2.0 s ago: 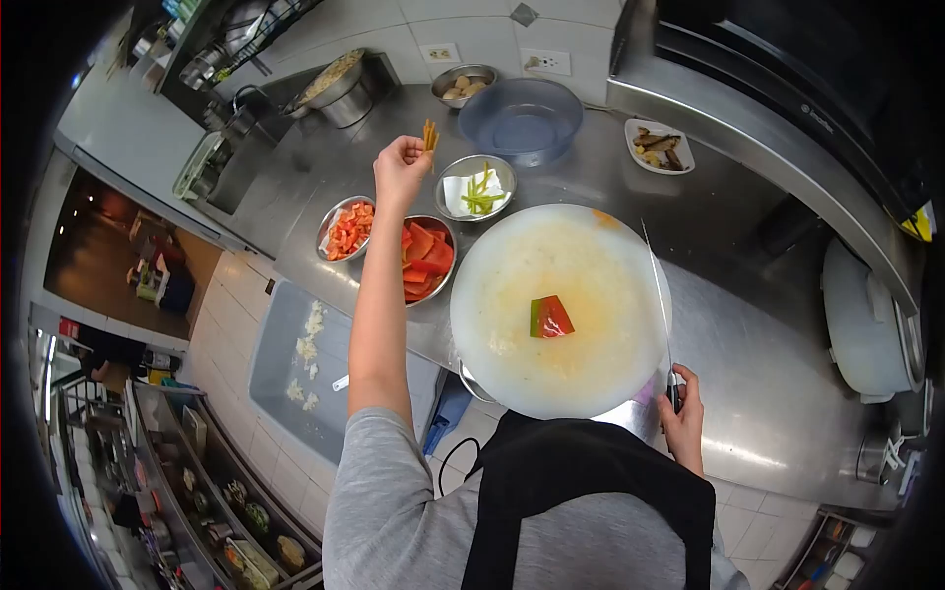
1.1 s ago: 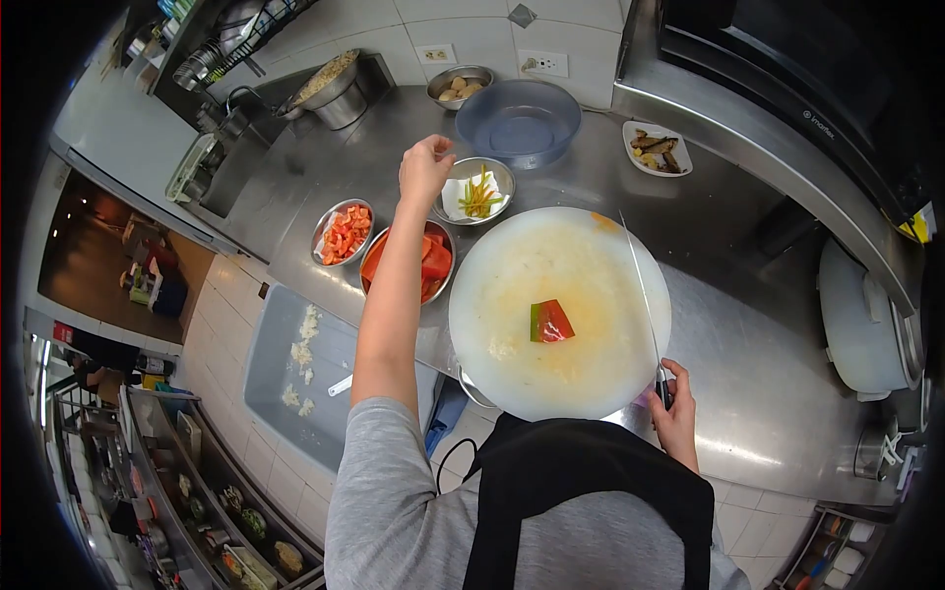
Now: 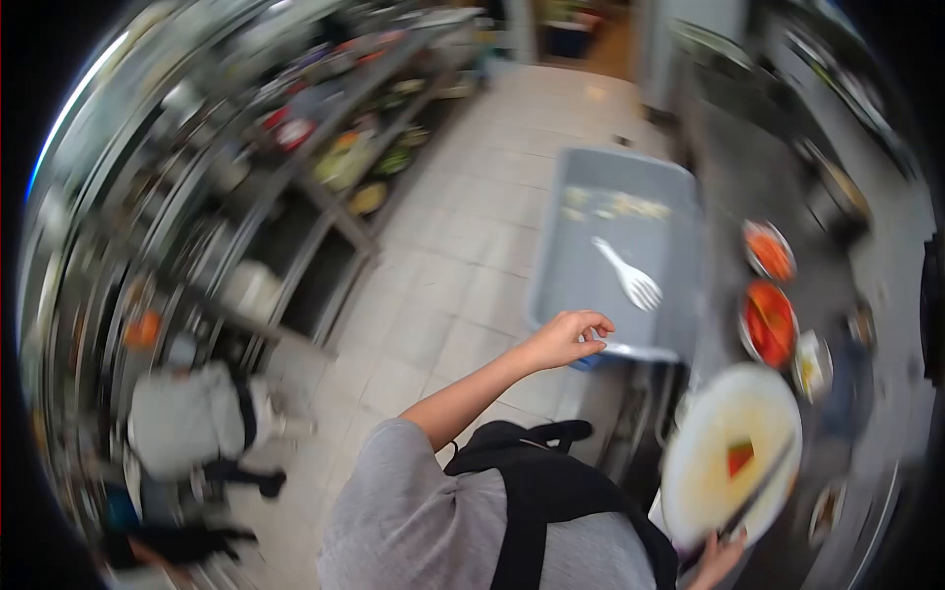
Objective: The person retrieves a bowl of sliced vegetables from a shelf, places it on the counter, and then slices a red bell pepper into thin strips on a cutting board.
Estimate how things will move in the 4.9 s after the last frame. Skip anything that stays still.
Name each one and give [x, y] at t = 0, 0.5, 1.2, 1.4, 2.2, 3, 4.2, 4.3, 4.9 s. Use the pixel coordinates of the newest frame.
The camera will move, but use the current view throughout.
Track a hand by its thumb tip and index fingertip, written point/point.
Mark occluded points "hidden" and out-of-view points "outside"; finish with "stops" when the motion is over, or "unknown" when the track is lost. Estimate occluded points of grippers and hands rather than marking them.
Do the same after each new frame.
steel bowl of julienned green and red peppers: hidden [154, 206] [154, 206] [154, 204] [160, 231] [175, 224] [203, 201] [184, 197] hidden
single thin sample pepper strip: hidden hidden hidden hidden hidden hidden [194, 190] [197, 166] [319, 176]
left hand: [600, 349]/[609, 332] [284, 283]/[260, 272] [159, 209]/[146, 212] [160, 210]/[150, 216] [172, 255]/[161, 256] [184, 250]/[173, 247] [208, 225]/[198, 223] [188, 222]/[180, 220] [155, 207]/[139, 216]
right hand: [714, 533]/[740, 524] [584, 348]/[590, 314] [447, 297]/[453, 289] [429, 278]/[434, 271] [369, 260]/[373, 257] [309, 239]/[308, 238] [198, 186]/[195, 184] [203, 169]/[199, 165] [329, 168]/[324, 171]

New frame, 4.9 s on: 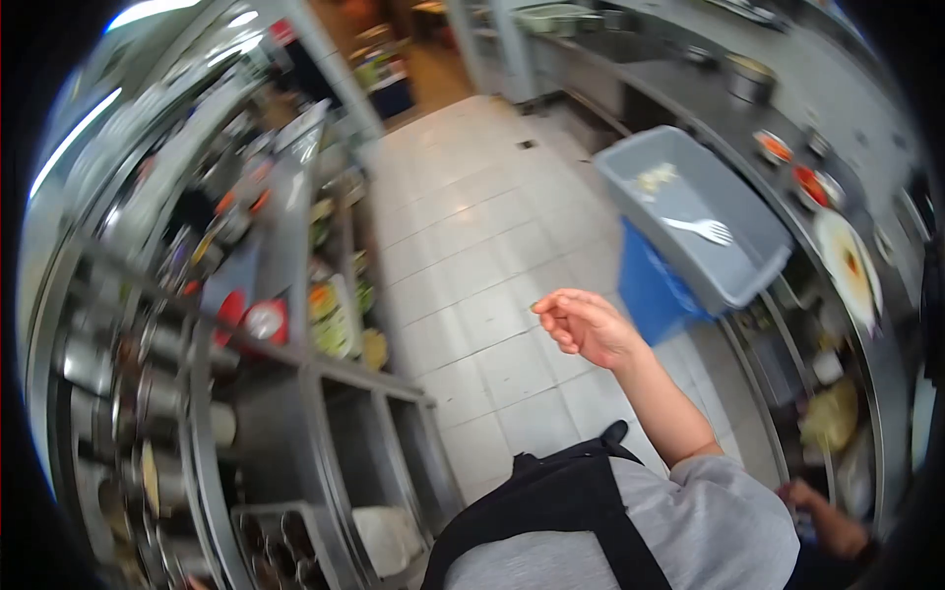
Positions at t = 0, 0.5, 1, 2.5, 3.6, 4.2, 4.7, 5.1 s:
red and green bell pepper piece: [852, 264] [852, 264] [852, 264] [861, 275] [868, 269] [863, 280] stops
single thin sample pepper strip: [537, 319] [870, 312] [902, 378] hidden hidden hidden hidden hidden
left hand: [188, 569]/[172, 589] [439, 233]/[414, 203] [832, 284]/[843, 270] [858, 284]/[861, 279] [864, 281]/[868, 265] [861, 287]/[864, 282] stops
right hand: [559, 295]/[538, 307] [888, 327]/[869, 330] [911, 376]/[904, 380] [876, 325]/[879, 302] [875, 341]/[880, 316] [876, 354]/[876, 322] stops

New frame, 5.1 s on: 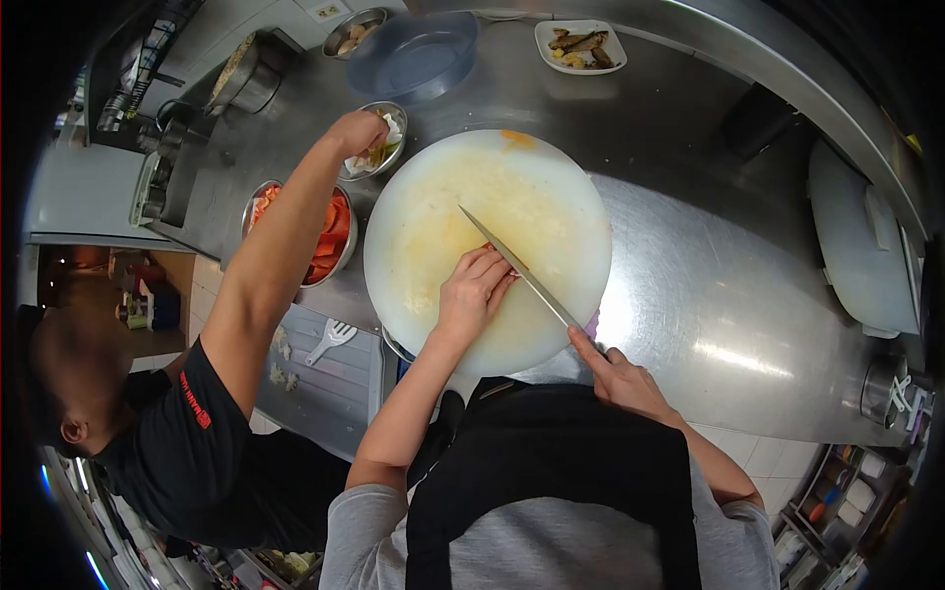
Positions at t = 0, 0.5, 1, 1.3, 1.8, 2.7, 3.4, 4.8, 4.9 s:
large kitchen knife with black handle: [534, 283] [527, 277] [528, 280] [511, 262] [510, 265] [521, 280] [521, 265] [516, 279] [513, 275]
right hand: [602, 387]/[571, 328] [598, 368]/[566, 317] [597, 376]/[565, 322] [578, 345]/[546, 291] [581, 348]/[549, 291] [589, 370]/[559, 315] [592, 354]/[561, 300] [586, 371]/[554, 317] [583, 365]/[552, 312]

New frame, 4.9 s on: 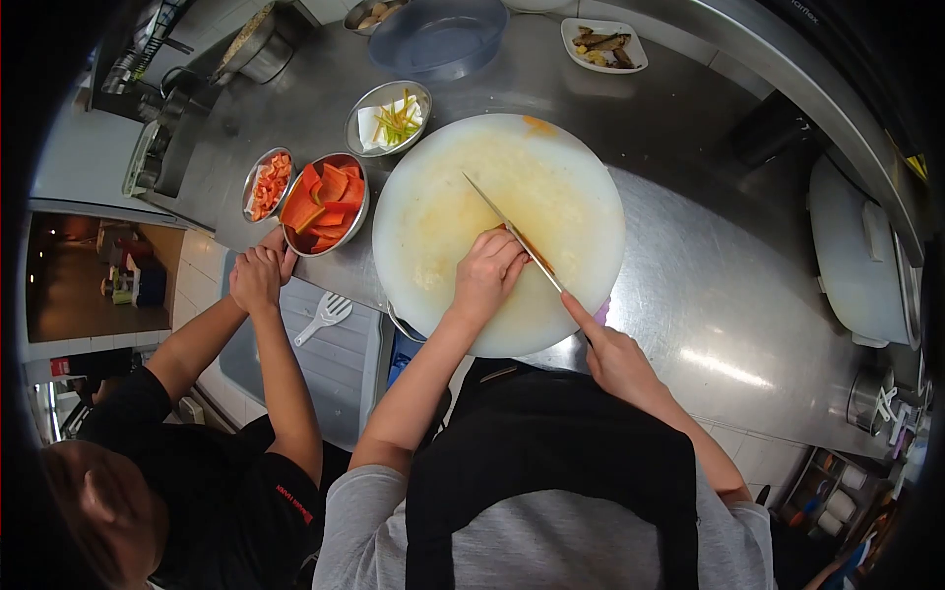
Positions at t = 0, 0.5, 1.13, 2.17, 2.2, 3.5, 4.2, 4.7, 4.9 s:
large kitchen knife with black handle: [532, 255] [536, 260] [526, 249] [536, 242] [538, 245] [597, 222] [552, 186] stops
bunch of thin orange-red pepper strips: hidden hidden [540, 253] [540, 253] [540, 253] [546, 247] [449, 206] [451, 211] [438, 197]
left hand: [525, 257]/[523, 247] [524, 256]/[522, 246] [523, 257]/[522, 247] [505, 261]/[508, 251] [502, 258]/[506, 249] [529, 241]/[534, 235] [440, 206]/[450, 188] [456, 225]/[453, 203] [441, 207]/[438, 190]
right hand: [595, 349]/[570, 294] [597, 352]/[573, 296] [590, 344]/[564, 286] [588, 334]/[577, 280] [590, 335]/[581, 281] [607, 313]/[619, 275] [578, 272]/[582, 238] stops

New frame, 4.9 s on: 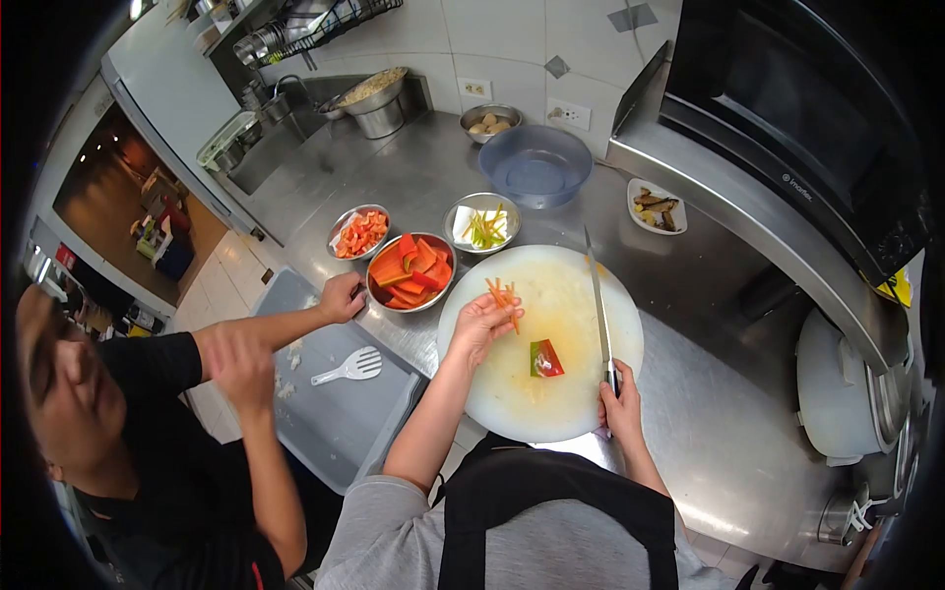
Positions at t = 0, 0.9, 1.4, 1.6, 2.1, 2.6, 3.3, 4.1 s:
large kitchen knife with black handle: [601, 313] [600, 312] [590, 342] [570, 375] [568, 379] [566, 377] [569, 365] [585, 370]
bunch of thin orange-red pepper strips: [505, 301] [484, 225] stops
left hand: [513, 308]/[513, 295] [476, 161]/[467, 149] [548, 371]/[555, 359] [551, 371]/[558, 360] [550, 371]/[558, 362] [550, 370]/[558, 361] [551, 368]/[557, 361] [506, 217]/[505, 209]
right hand: [602, 383]/[610, 359] [602, 383]/[611, 359] [599, 424]/[608, 386] [595, 463]/[593, 414] [592, 474]/[586, 424] [595, 463]/[589, 415] [590, 452]/[591, 406] [611, 454]/[627, 407]

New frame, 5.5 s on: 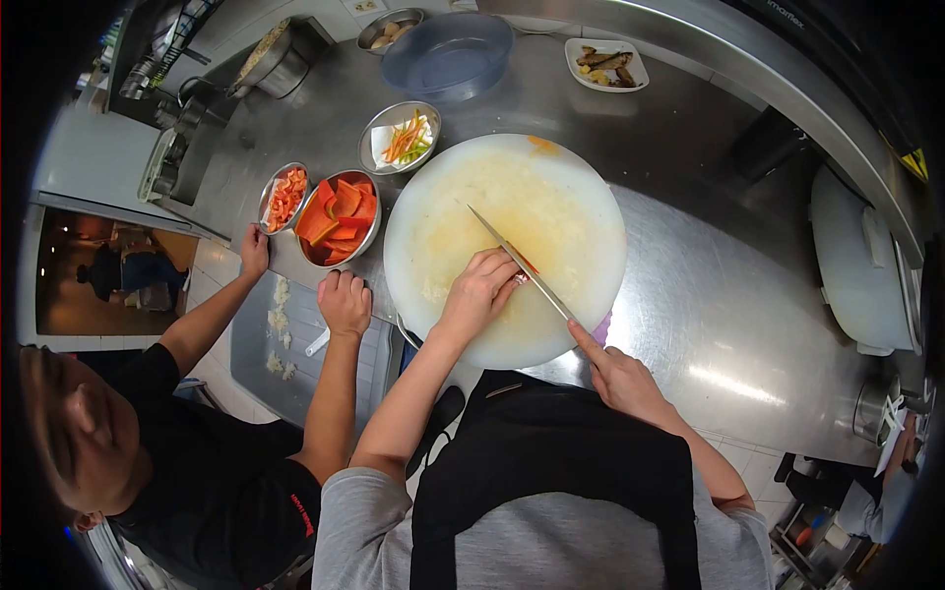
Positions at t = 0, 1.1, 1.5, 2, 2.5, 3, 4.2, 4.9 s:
large kitchen knife with black handle: [536, 280] [532, 244] [529, 264] [536, 282] [535, 286] [536, 283] [525, 262] [516, 273]
single red pepper strip: [527, 263] [528, 225] stops
left hand: [514, 283]/[520, 265] [511, 282]/[518, 265] [513, 280]/[514, 267] [499, 222]/[499, 202] [513, 283]/[521, 269] stops
right hand: [598, 372]/[574, 321] [588, 334]/[567, 286] [581, 350]/[570, 300] [585, 365]/[579, 319] [588, 385]/[570, 330] [594, 377]/[570, 325] [576, 342]/[558, 285] [577, 360]/[550, 306]

